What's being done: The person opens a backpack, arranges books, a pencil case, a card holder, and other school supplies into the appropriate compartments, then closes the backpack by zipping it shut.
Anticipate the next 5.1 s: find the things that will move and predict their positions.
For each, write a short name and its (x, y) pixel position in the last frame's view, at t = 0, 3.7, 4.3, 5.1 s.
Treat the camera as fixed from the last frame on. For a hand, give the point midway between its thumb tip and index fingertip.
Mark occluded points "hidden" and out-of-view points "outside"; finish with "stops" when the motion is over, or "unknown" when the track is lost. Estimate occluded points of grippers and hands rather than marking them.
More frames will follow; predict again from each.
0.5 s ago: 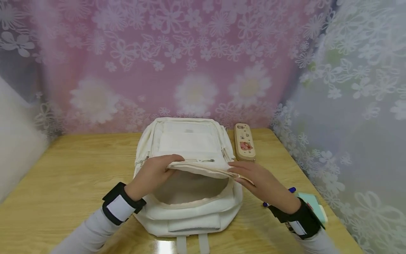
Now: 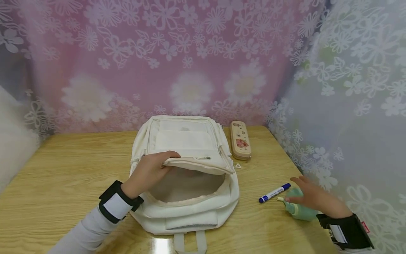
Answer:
beige pencil case: (240, 140) (240, 140) (240, 135) (229, 133)
left hand: (181, 163) (178, 149) (181, 154) (181, 144)

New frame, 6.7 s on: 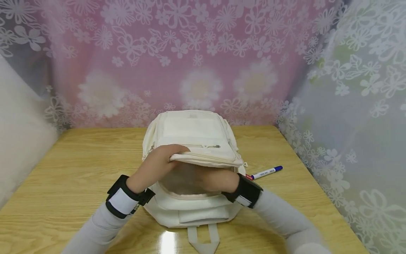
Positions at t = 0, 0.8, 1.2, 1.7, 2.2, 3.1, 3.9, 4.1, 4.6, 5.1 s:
left hand: (190, 157) (173, 161) (154, 149) (150, 169) (180, 208) (195, 209) (188, 199) (185, 198) (177, 202) (175, 203)
right hand: (196, 164) (189, 145) (185, 143) unknown

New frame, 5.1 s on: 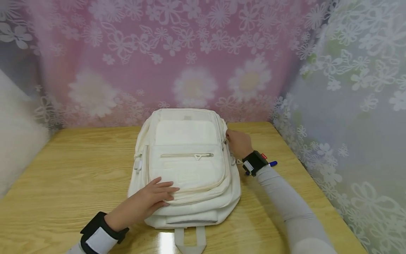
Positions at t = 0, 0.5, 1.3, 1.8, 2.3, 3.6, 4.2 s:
left hand: (172, 203) (178, 191) (210, 142) (210, 142) (211, 141) (179, 205) (158, 197)
right hand: (230, 138) (227, 141) (228, 153) (230, 183) (189, 197) (199, 186) (199, 184)

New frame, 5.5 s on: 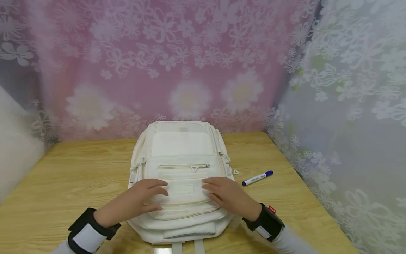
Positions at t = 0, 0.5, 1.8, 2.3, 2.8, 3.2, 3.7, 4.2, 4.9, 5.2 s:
blue and white marker: (258, 178) (250, 181) (184, 160) hidden hidden hidden hidden hidden hidden hidden
left hand: (167, 201) (165, 206) (172, 136) (178, 143) (169, 150) (172, 187) (149, 162) (146, 177) (183, 207) (182, 208)
right hand: (209, 189) (251, 171) (196, 168) unknown

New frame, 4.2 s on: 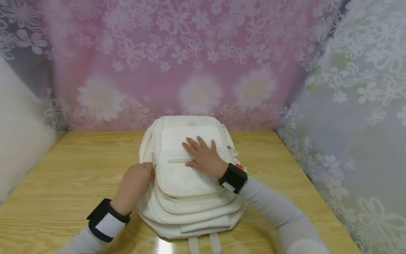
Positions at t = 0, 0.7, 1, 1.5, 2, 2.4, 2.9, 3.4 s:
left hand: (155, 172) (191, 204) (190, 206) (187, 201) (181, 195) (177, 193) (172, 193) unknown
right hand: (188, 153) (188, 153) (194, 168) (193, 209) (193, 211) (217, 199) (240, 166) unknown

